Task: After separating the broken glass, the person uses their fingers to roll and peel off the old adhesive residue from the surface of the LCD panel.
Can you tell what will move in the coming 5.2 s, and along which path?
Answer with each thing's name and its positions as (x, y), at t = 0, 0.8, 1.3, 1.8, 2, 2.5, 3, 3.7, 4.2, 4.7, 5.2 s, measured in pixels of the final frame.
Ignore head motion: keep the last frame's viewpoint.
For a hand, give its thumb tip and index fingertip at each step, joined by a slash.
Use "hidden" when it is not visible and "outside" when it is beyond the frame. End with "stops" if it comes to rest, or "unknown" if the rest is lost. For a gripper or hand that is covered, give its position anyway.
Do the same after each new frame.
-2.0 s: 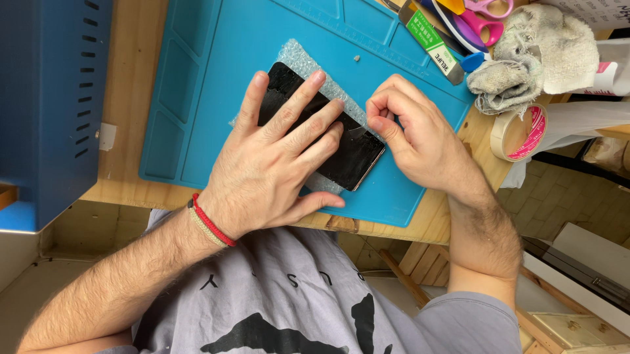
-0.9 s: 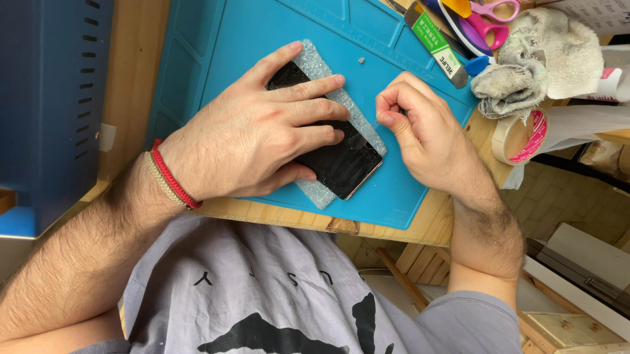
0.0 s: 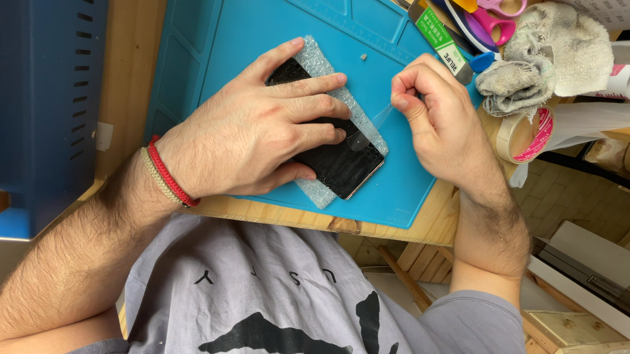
small piece of clear adhesive: (378, 120) (396, 109) (400, 110) (403, 112) (393, 102) (369, 76) (342, 48) stops
right hand: (400, 87)/(397, 102) (402, 94)/(405, 103) (423, 84)/(415, 72) (399, 99)/(411, 111) (412, 89)/(399, 97) (419, 52)/(439, 62) (434, 48)/(429, 58) (362, 144)/(360, 147) (361, 140)/(364, 147) (375, 141)/(375, 151) (363, 128)/(379, 89)

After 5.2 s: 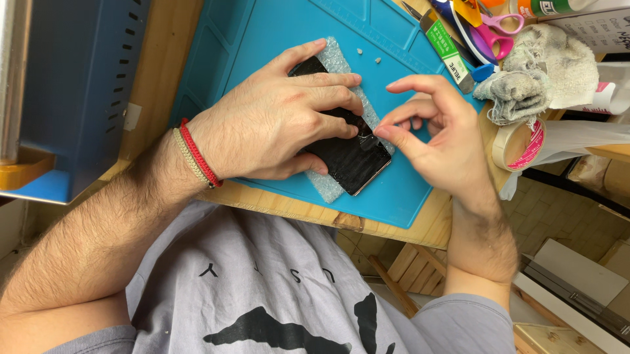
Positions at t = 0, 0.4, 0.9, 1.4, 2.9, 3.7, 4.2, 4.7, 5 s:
stretchy clear adhesive film: (370, 139) (373, 134) (376, 135) (376, 130) (386, 122) (384, 129) (388, 122) (392, 116) (395, 114)
left hand: (320, 172)/(355, 132) (320, 174)/(354, 132) (321, 174)/(354, 132) (323, 173)/(354, 133) (322, 174)/(351, 135) (367, 202)/(351, 133) (345, 178)/(351, 135) stops
right hand: (375, 126)/(392, 90) (384, 119)/(401, 79) (391, 121)/(410, 80) (385, 104)/(408, 67) (402, 90)/(447, 36) (387, 112)/(409, 68) (401, 92)/(426, 51) (405, 79)/(439, 38) (413, 72)/(452, 31)

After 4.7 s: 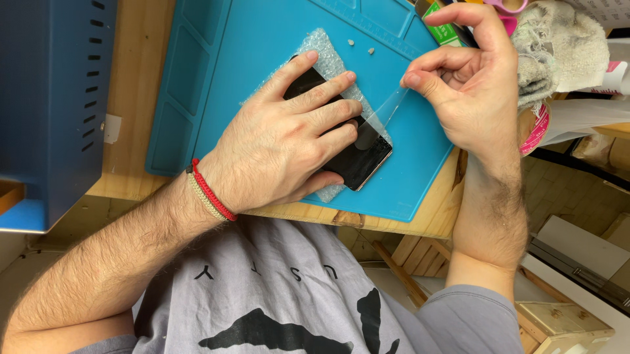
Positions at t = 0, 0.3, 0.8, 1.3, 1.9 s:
stretchy clear adhesive film: (388, 110) (391, 108) (395, 104) (396, 101) (400, 99)
left hand: (338, 182)/(344, 133) (339, 179)/(345, 132) (333, 181)/(373, 117) (331, 177)/(372, 82) (334, 175)/(367, 81)
right hand: (401, 70)/(436, 24) (409, 62)/(450, 16) (414, 57)/outside (421, 50)/outside (430, 37)/(465, 13)

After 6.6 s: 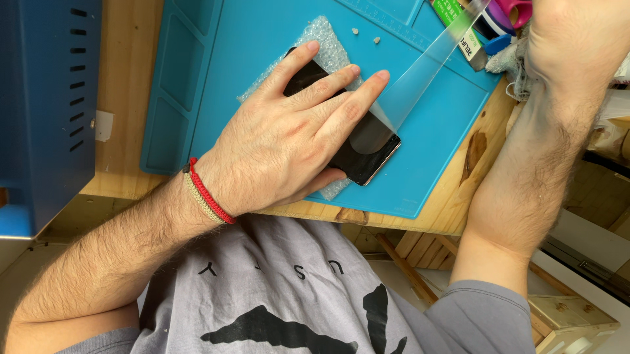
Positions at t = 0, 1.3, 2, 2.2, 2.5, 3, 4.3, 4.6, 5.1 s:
black phone LCD panel: (329, 119) (320, 133) (327, 127) (329, 128) (334, 132) (334, 132) (334, 132) (335, 130) (332, 122)
bubble wrap sheet: (322, 109) (322, 109) (322, 109) (322, 109) (322, 109) (322, 109) (322, 109) (337, 119) (337, 120)
stretchy clear adhesive film: (423, 73) (379, 151) stops
left hand: (340, 175)/(378, 78) (344, 183)/(365, 90) (347, 181)/(375, 130) (350, 144)/(376, 136) (365, 193)/(344, 189) (361, 277)/(376, 257) (323, 194)/(276, 71) (334, 184)/(295, 73) (333, 181)/(322, 72)

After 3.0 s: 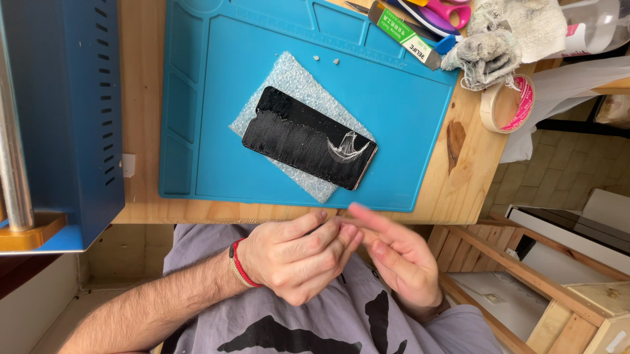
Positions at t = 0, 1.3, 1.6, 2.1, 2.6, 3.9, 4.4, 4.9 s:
black phone LCD panel: (309, 139) (309, 139) (309, 136) (308, 131) (306, 125) stops
left hand: (346, 255)/(360, 239) (306, 190)/(252, 97) (317, 182)/(268, 96) (320, 182)/(289, 92) (320, 197)/(344, 97) (309, 181)/(341, 106) stops
right hand: (375, 248)/(359, 208) (341, 197)/(376, 135) (342, 195)/(377, 143) (334, 202)/(381, 126) (377, 130)/(363, 126) (350, 134)/(345, 129) (366, 119)/(357, 135) (384, 147)/(386, 149)

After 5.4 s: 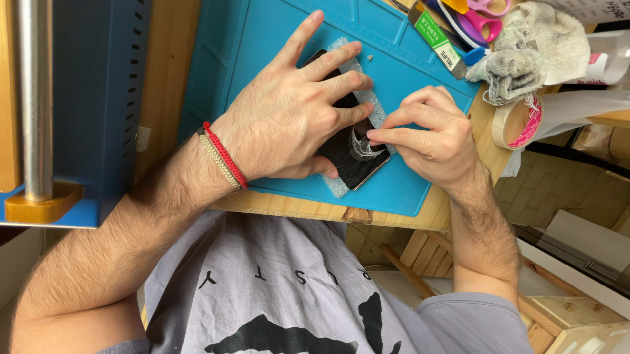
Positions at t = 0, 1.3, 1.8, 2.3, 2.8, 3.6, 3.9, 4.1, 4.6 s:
stretchy clear adhesive film: (364, 147) (361, 149) (358, 151) (357, 149) (354, 148) (369, 140) (370, 137) (371, 135) (372, 142)
right hand: (382, 122)/(371, 134) (380, 132)/(370, 144) (385, 161)/(380, 164) (354, 158)/(406, 128) (363, 150)/(362, 152) (391, 115)/(395, 119) (394, 106)/(398, 111) (397, 103)/(401, 107) (405, 124)/(402, 127)

